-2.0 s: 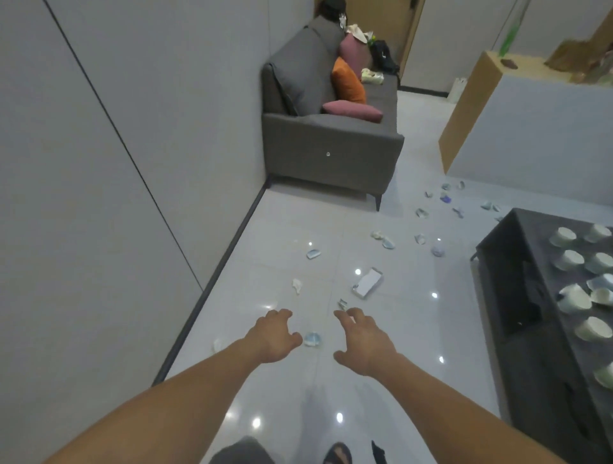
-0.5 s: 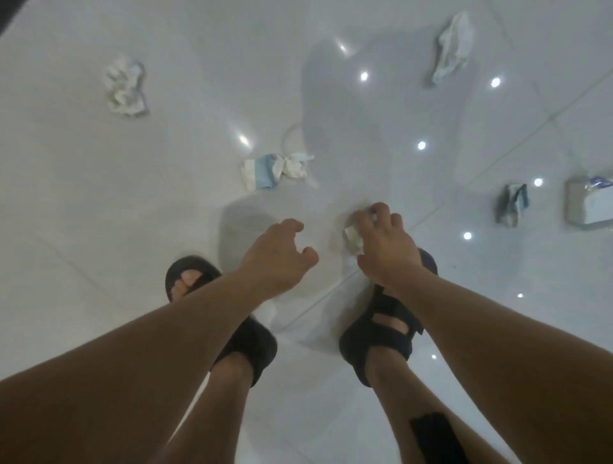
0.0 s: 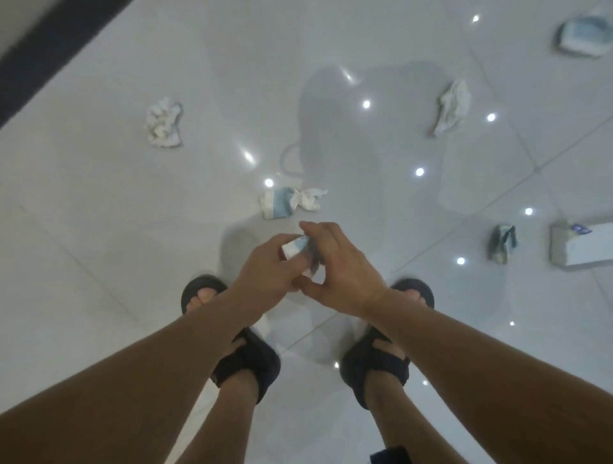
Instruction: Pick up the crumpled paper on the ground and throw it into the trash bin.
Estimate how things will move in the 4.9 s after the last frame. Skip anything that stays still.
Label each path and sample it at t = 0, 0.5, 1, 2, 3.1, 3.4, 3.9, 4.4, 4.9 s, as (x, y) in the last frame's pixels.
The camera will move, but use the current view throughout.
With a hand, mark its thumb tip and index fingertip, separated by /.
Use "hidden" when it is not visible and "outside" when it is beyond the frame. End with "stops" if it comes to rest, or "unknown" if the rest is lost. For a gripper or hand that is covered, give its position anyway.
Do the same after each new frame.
crushed blue and white paper cup: (301, 253) (246, 266) (195, 262) hidden hidden hidden hidden outside hidden
small crumpled white paper: (308, 199) (303, 199) (280, 238) hidden hidden hidden hidden outside hidden
left hand: (316, 244)/(313, 242) (254, 263)/(249, 265) (195, 264)/(197, 260) unknown
right hand: (290, 280)/(299, 222) (301, 213)/(301, 187) (281, 247)/(281, 216) unknown

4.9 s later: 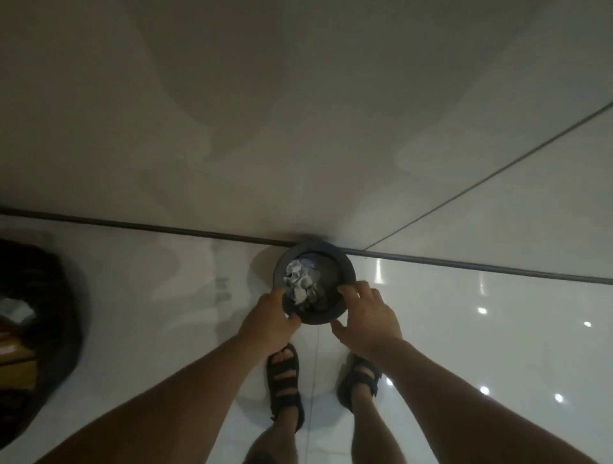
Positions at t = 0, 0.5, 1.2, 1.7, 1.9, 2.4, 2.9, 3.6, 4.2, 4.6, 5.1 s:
left hand: (299, 312)/(287, 286) (485, 385)/(458, 312) unknown
right hand: (329, 318)/(337, 288) (522, 433)/(562, 353) unknown

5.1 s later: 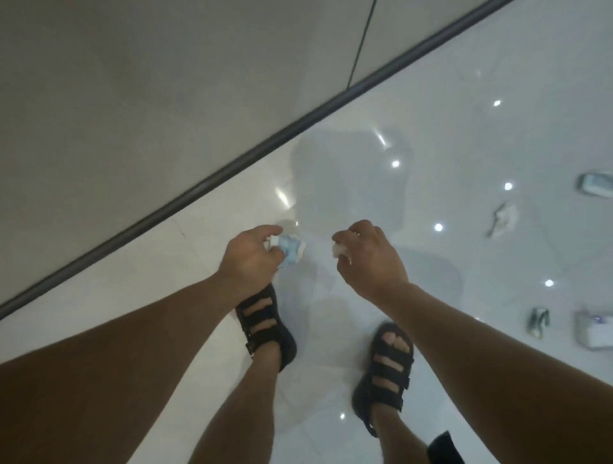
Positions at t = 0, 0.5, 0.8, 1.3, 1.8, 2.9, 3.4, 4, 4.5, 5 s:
flattened blue and white paper cup: (287, 249) outside hidden hidden hidden hidden outside hidden hidden hidden
crumpled white paper ball: (340, 250) outside hidden hidden hidden hidden outside hidden hidden hidden

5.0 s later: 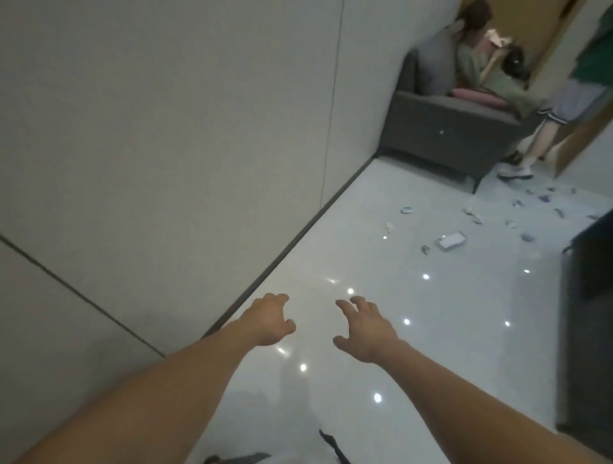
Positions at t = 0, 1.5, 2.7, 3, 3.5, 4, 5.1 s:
twisted blue and white paper scrap: (425, 250) (425, 250) (425, 250) (423, 249) (409, 231) (385, 231) (417, 173)
left hand: (293, 320)/(285, 293) (479, 164)/(467, 159) (424, 226)/(417, 227) (415, 242)/(409, 244) (412, 228)/(409, 230) (387, 230)/(386, 232) (420, 172)/(418, 175)
right hand: (335, 335)/(339, 298) (500, 180)/(503, 170) (433, 235)/(431, 231) (426, 251)/(423, 247) (410, 235)/(405, 228) (389, 234)/(383, 225) (430, 169)/(419, 170)

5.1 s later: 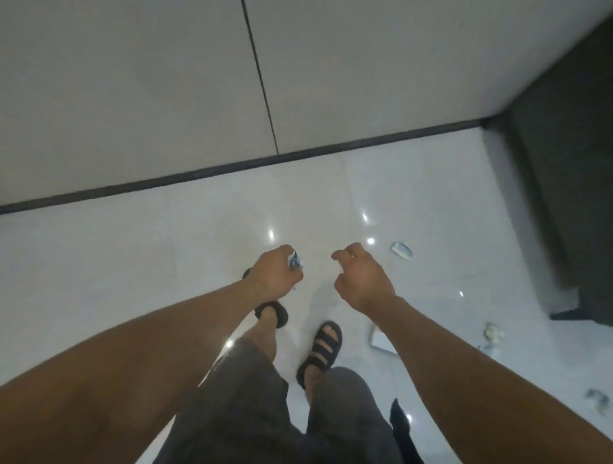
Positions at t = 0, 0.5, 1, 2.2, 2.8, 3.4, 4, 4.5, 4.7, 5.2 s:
twisted blue and white paper scrap: (294, 260) (78, 391) outside outside outside outside hidden hidden hidden hidden
long crumpled white tissue: hidden (174, 342) outside outside outside hidden hidden hidden hidden hidden
left hand: (299, 267)/(293, 266) (82, 397)/(85, 394) outside outside outside outside outside outside outside outside
right hand: (344, 274)/(333, 252) (183, 345)/(163, 320) outside outside outside outside outside outside outside outside

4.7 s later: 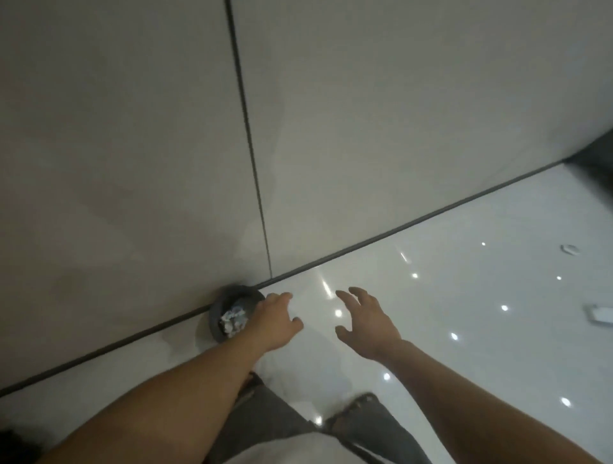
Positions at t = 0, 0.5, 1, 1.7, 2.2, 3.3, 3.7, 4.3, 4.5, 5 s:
flat white cardboard box: (601, 314) (601, 314) (601, 314) (601, 314) (601, 314) (601, 314) (601, 314) (608, 288) (607, 267) (555, 242)
left hand: (301, 318)/(288, 292) (509, 300)/(495, 266) outside/(610, 244) outside outside outside outside/(605, 292) outside/(611, 271) outside/(606, 254) (574, 251)/(552, 241)
right hand: (337, 325)/(339, 289) (538, 331)/(555, 295) outside outside outside outside outside outside/(612, 276) outside (581, 253)/(577, 239)

